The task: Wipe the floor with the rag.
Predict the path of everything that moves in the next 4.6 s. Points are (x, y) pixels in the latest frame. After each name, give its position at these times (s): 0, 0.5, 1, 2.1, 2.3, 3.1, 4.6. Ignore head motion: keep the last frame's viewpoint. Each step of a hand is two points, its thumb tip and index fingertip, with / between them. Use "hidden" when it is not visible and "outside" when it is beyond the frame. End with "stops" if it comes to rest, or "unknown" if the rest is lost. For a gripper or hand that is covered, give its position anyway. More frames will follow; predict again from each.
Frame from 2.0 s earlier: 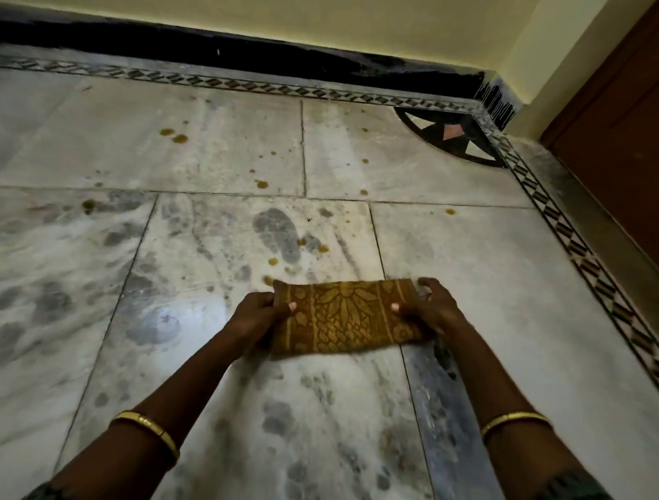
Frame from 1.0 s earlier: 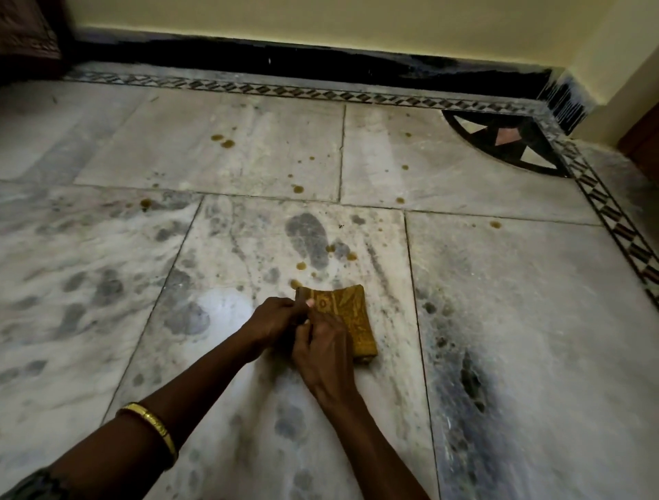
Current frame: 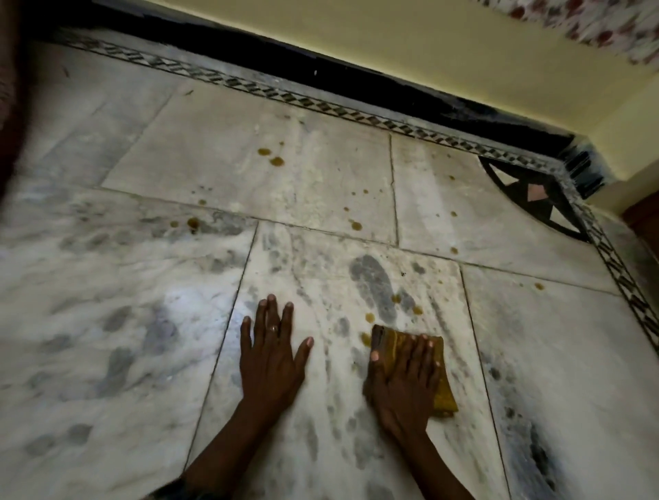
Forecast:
mustard-yellow patterned rag: (412, 369) (389, 349) (355, 317) (345, 266) (272, 242) (201, 254) (251, 209)
left hand: (306, 335)/(285, 309) (299, 338)/(285, 307) (297, 339)/(283, 306) (247, 307)/(224, 280) (238, 315)/(213, 291) (138, 269)/(103, 257) (153, 277)/(114, 264)
right hand: (380, 353)/(419, 334) (364, 359)/(373, 330) (326, 339)/(339, 295) (319, 273)/(335, 247) (241, 255)/(256, 223) (171, 279)/(182, 245) (225, 218)/(225, 199)

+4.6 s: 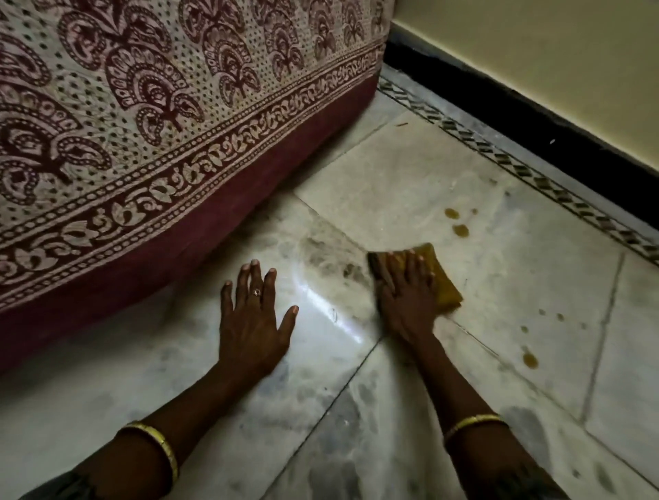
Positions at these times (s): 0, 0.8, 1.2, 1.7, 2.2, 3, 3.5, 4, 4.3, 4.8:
mustard-yellow patterned rag: (414, 281) (499, 340) (554, 461) (604, 495) outside outside outside outside outside (658, 489)
left hand: (292, 306)/(267, 273) (392, 355)/(372, 310) (434, 373)/(410, 324) (541, 429)/(519, 373) (610, 496)/(588, 428) outside/(632, 467) outside/(632, 468) outside/(626, 459) outside/(589, 419) (556, 445)/(543, 377)
right hand: (384, 280)/(391, 254) (464, 340)/(471, 316) (515, 476)/(520, 422) (556, 494)/(572, 448) outside outside outside outside outside (607, 475)/(624, 447)

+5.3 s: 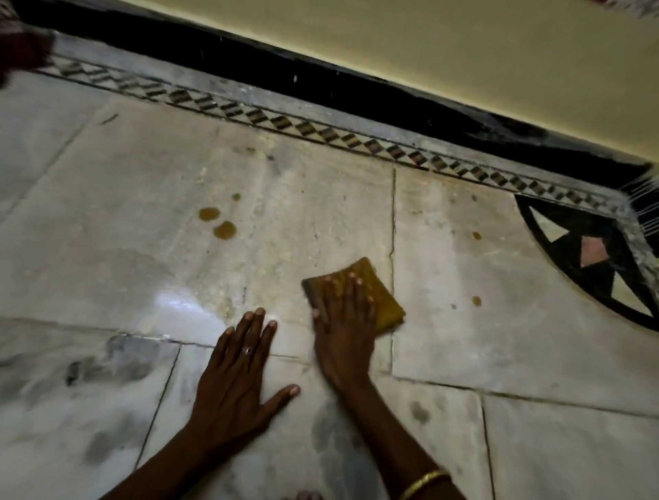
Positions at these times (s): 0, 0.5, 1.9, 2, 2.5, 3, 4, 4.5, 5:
mustard-yellow patterned rag: (353, 300) (374, 275) (263, 177) (231, 177) (270, 213) (240, 233) (339, 239) (354, 240) (435, 264)
left hand: (295, 384)/(271, 324) (296, 381)/(272, 318) (210, 246)/(170, 213) (211, 247)/(169, 213) (206, 248)/(171, 219) (197, 237)/(171, 213) (251, 252)/(217, 220) (328, 278)/(295, 245) (407, 319)/(383, 272)
right hand: (320, 312)/(332, 285) (343, 282)/(351, 260) (235, 186)/(240, 169) (205, 193)/(206, 174) (252, 235)/(248, 207) (223, 267)/(212, 235) (324, 257)/(315, 241) (337, 263)/(330, 233) (409, 276)/(408, 253)

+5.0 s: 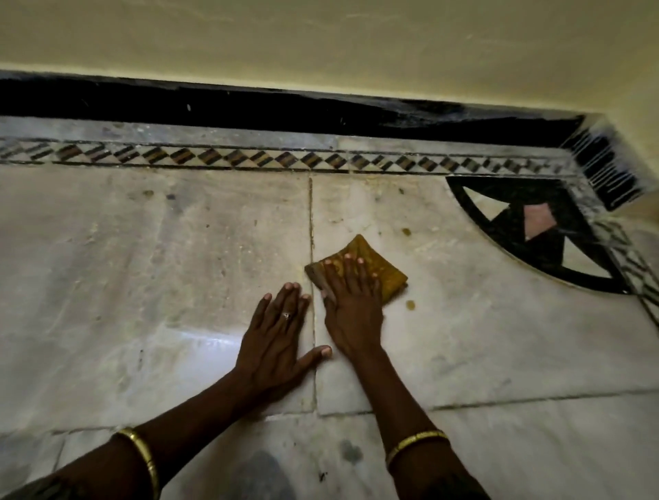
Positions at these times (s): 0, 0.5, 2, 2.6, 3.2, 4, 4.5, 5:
mustard-yellow patterned rag: (356, 275) (433, 302) (356, 224) (348, 275) (357, 340) (275, 298) (215, 352) (201, 368)
left hand: (327, 345)/(302, 296) (321, 350)/(302, 301) (341, 279)/(317, 244) (259, 307)/(230, 267) (256, 325)/(232, 286) (237, 321)/(224, 296) (165, 325)/(191, 335) (159, 351)/(171, 338)
right hand: (329, 295)/(328, 268) (401, 307)/(411, 288) (332, 246)/(334, 215) (322, 293)/(325, 268) (345, 378)/(334, 340) (252, 327)/(252, 298) (189, 353)/(185, 323) (213, 326)/(205, 322)

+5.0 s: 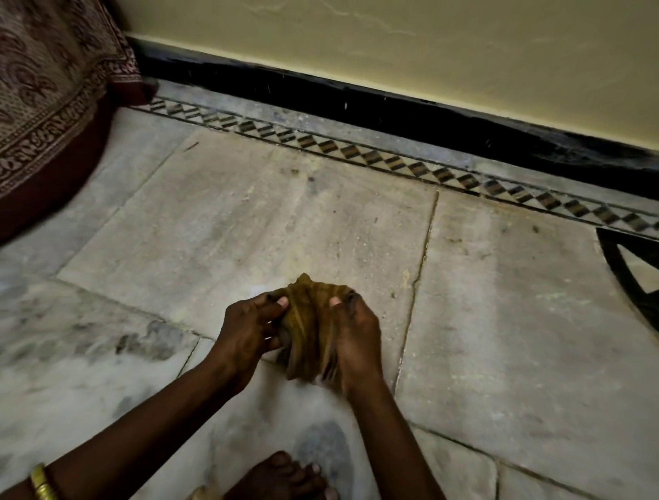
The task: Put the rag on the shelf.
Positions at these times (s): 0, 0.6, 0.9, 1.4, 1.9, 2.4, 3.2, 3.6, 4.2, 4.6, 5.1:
mustard-yellow patterned rag: (311, 328) (355, 246) (353, 311) (313, 304) (304, 307) (308, 278) hidden hidden hidden hidden hidden
left hand: (286, 301)/(296, 294) (274, 255)/(289, 241) (274, 336)/(300, 327) (277, 279)/(288, 276) (284, 299)/(283, 281) (288, 259)/(297, 244) unknown
right hand: (331, 297)/(323, 291) (443, 272)/(429, 252) (440, 317)/(436, 305) (353, 278)/(363, 258) (306, 303)/(318, 289) (314, 270)/(322, 270) unknown

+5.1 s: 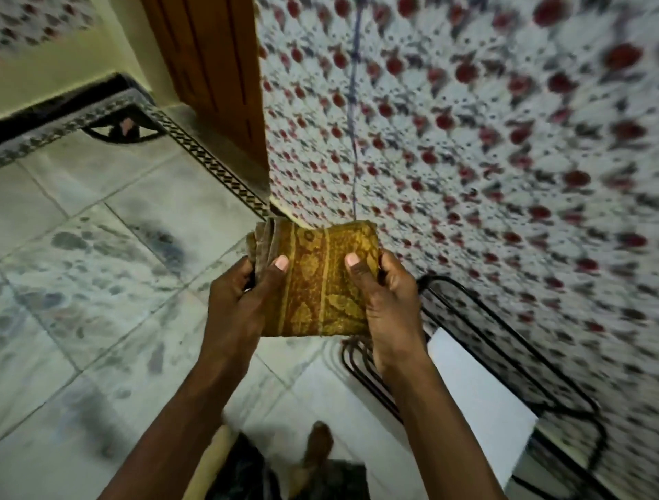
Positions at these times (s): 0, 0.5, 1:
mustard-yellow patterned rag: (314, 278) (495, 428) (559, 459)
left hand: (283, 255)/(290, 252) (472, 399)/(468, 392) (557, 439)/(533, 431)
right hand: (349, 252)/(349, 241) (530, 419)/(529, 421) (576, 459)/(577, 462)

